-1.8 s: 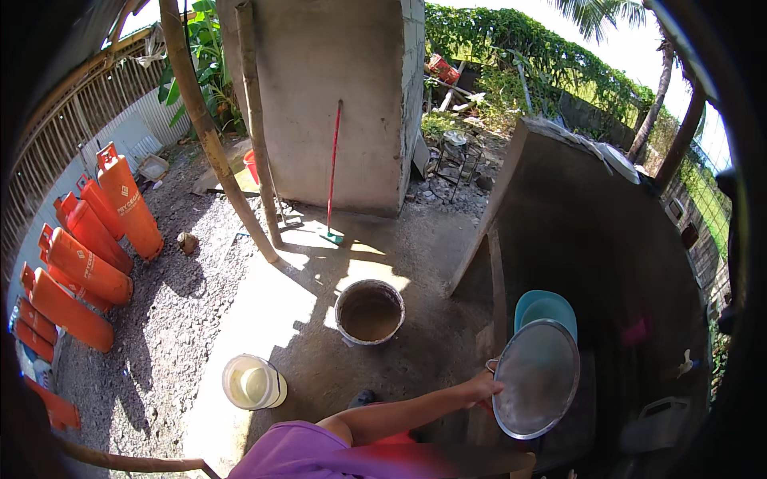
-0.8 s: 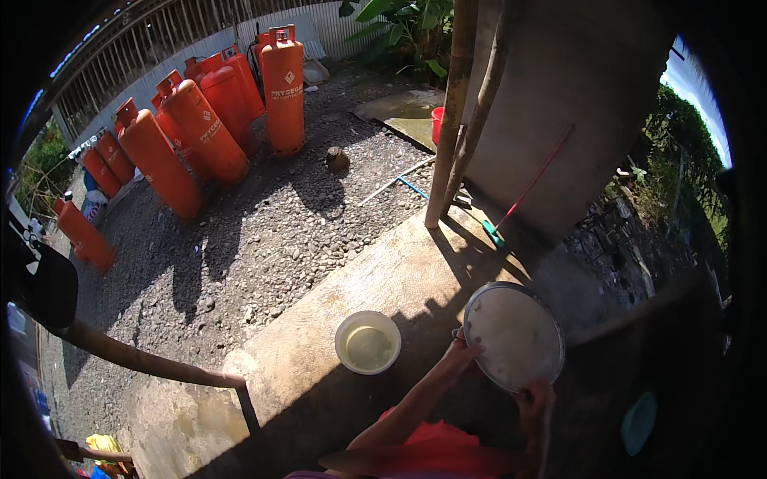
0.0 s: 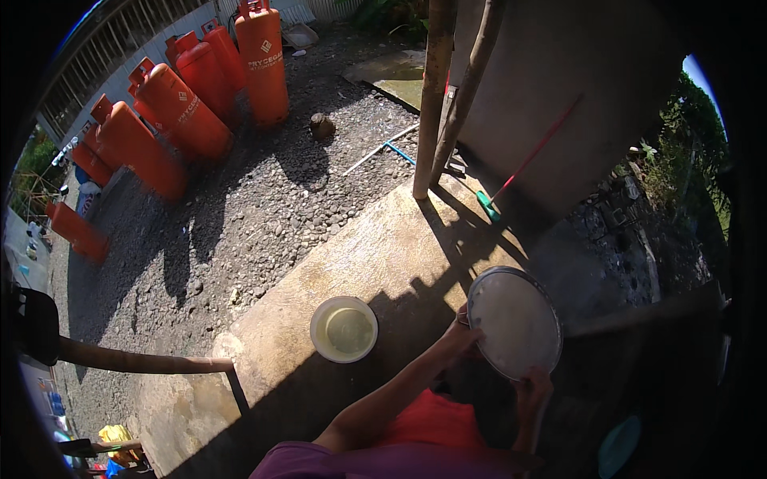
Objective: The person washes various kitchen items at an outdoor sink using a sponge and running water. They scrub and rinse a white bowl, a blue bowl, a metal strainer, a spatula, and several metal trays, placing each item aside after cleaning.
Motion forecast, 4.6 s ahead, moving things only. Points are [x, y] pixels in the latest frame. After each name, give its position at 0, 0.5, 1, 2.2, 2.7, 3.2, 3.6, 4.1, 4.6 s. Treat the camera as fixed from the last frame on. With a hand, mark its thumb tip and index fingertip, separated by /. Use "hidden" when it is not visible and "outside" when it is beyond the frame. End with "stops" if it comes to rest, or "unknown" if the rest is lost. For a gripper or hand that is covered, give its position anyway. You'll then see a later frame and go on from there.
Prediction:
round metal mesh strainer: [514, 323] [440, 209] [352, 126] [365, 48] [391, 42] [402, 47] [402, 48] [399, 52] [385, 66]
left hand: [485, 335]/[481, 304] [418, 238]/[394, 229] [335, 145]/[320, 146] [347, 52]/[351, 53] [374, 40]/[378, 42] [384, 42]/[389, 46] [383, 43]/[390, 46] [385, 49]/[397, 53] [389, 59]/[392, 69]
right hand: [513, 381]/[525, 378] [477, 252]/[480, 240] [424, 118]/[429, 108] [408, 68]/[413, 62] [457, 49]/[465, 48] [461, 48]/[462, 51] [455, 45]/[463, 43] [376, 55]/[386, 55] [361, 63]/[362, 64]

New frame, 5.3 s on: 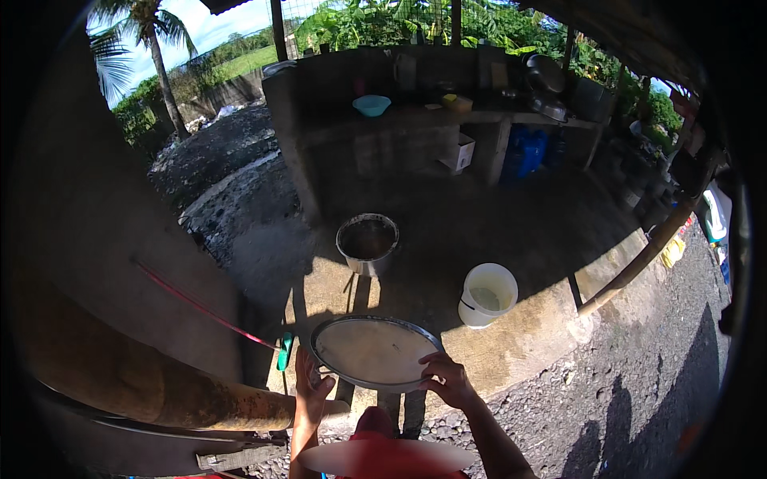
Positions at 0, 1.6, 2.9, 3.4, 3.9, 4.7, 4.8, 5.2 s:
round metal mesh strainer: [376, 352] [409, 77] [394, 96] stops
left hand: [335, 379]/[303, 347] [395, 83]/[394, 86] [378, 96]/[381, 99] [382, 93]/[385, 97] [400, 83]/[394, 80] [378, 100]/[383, 101] [377, 103]/[382, 104] [378, 96]/[382, 99]
right hand: [417, 386]/[423, 377] [427, 77]/[426, 72] [382, 83]/[383, 85] [388, 83]/[388, 82] [405, 86]/[405, 89] [415, 88]/[414, 89] [405, 89]/[407, 87] [384, 81]/[384, 81]

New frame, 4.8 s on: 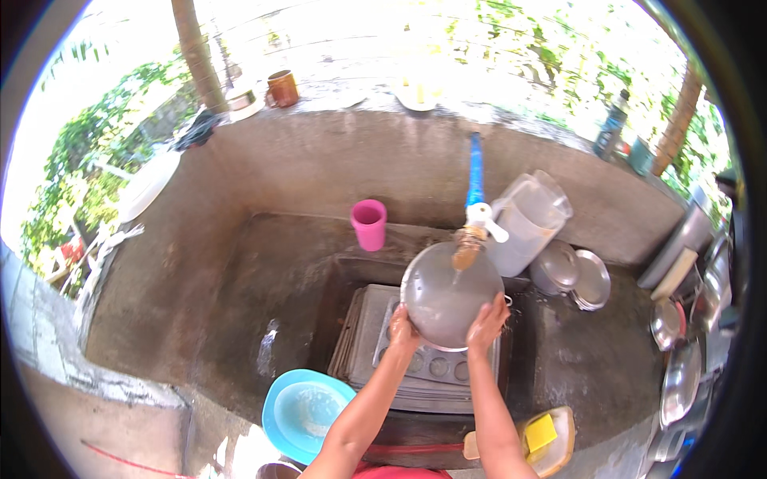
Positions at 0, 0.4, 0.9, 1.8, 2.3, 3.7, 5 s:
round metal mesh strainer: [452, 296] [461, 304] [453, 313] [467, 303] [441, 307] [451, 304] [443, 310]
left hand: [400, 301]/[413, 298] [405, 290]/[416, 294] [417, 281]/[425, 295] [436, 268]/[429, 260] [391, 286]/[405, 289] [398, 275]/[411, 283] [388, 274]/[394, 279]
right hand: [484, 304]/[495, 293] [436, 261]/[442, 255] [442, 273]/[454, 259] [522, 302]/[511, 301] [414, 298]/[419, 271] [432, 273]/[435, 253] [503, 299]/[492, 303]

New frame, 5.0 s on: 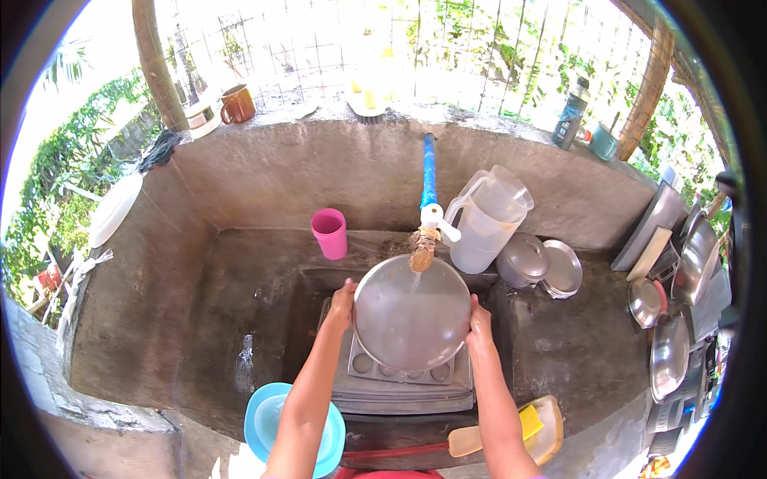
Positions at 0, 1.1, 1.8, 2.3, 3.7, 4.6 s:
round metal mesh strainer: [412, 313] [417, 317] [393, 330] [414, 310] [425, 307] [402, 279]
left hand: [354, 281]/[361, 286] [372, 331]/[371, 303] [336, 343]/[346, 317] [358, 341]/[359, 336] [368, 298]/[377, 298] [447, 279]/[437, 250]
right hand: [472, 296]/[461, 301] [419, 321]/[423, 308] [421, 299]/[417, 290] [439, 287]/[423, 273] [382, 295]/[390, 267] [458, 269]/[447, 267]

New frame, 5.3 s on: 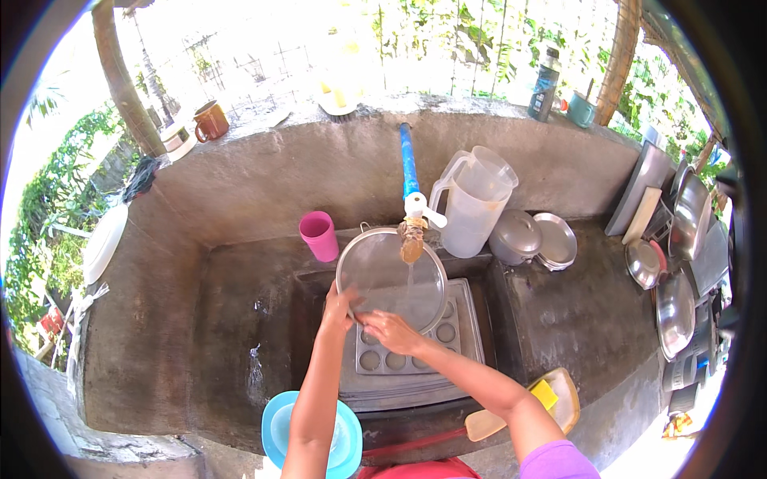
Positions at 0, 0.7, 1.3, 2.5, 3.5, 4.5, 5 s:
round metal mesh strainer: [391, 283] [408, 303] [383, 276] [466, 258] [433, 297] [389, 294] [399, 310]
left hand: [357, 288]/[345, 270] [345, 317]/[371, 314] [348, 277]/[355, 268] [415, 245]/[402, 240] [362, 300]/[357, 296] [345, 315]/[333, 279] [352, 326]/[344, 304]
right hand: [371, 326]/[363, 309] [412, 261]/[404, 258] [379, 315]/[371, 274] [516, 275]/[507, 268] [466, 285]/[464, 289] [415, 335]/[410, 314] [397, 247]/[399, 247]

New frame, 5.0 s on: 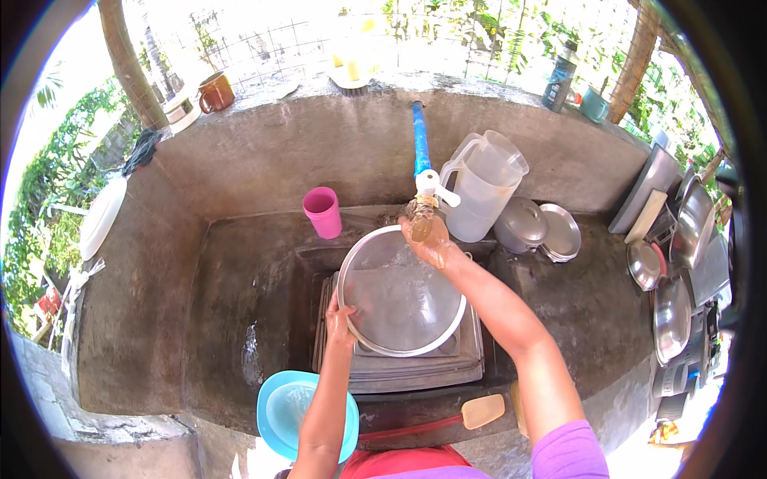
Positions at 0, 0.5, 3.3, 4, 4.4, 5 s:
round metal mesh strainer: [401, 291] [428, 285] [632, 294] [640, 272] hidden hidden
orange spatula with red handle: [440, 423] [440, 423] [676, 291] [653, 320] [589, 472] outside
left hand: [352, 305]/[345, 283] [375, 268]/[392, 262] [661, 275]/[659, 270] [632, 315]/[629, 309] outside outside
right hand: [403, 227]/[405, 227] [458, 313]/[436, 306] [643, 323]/[639, 316] [636, 297]/[635, 295] [586, 441]/[570, 420] outside

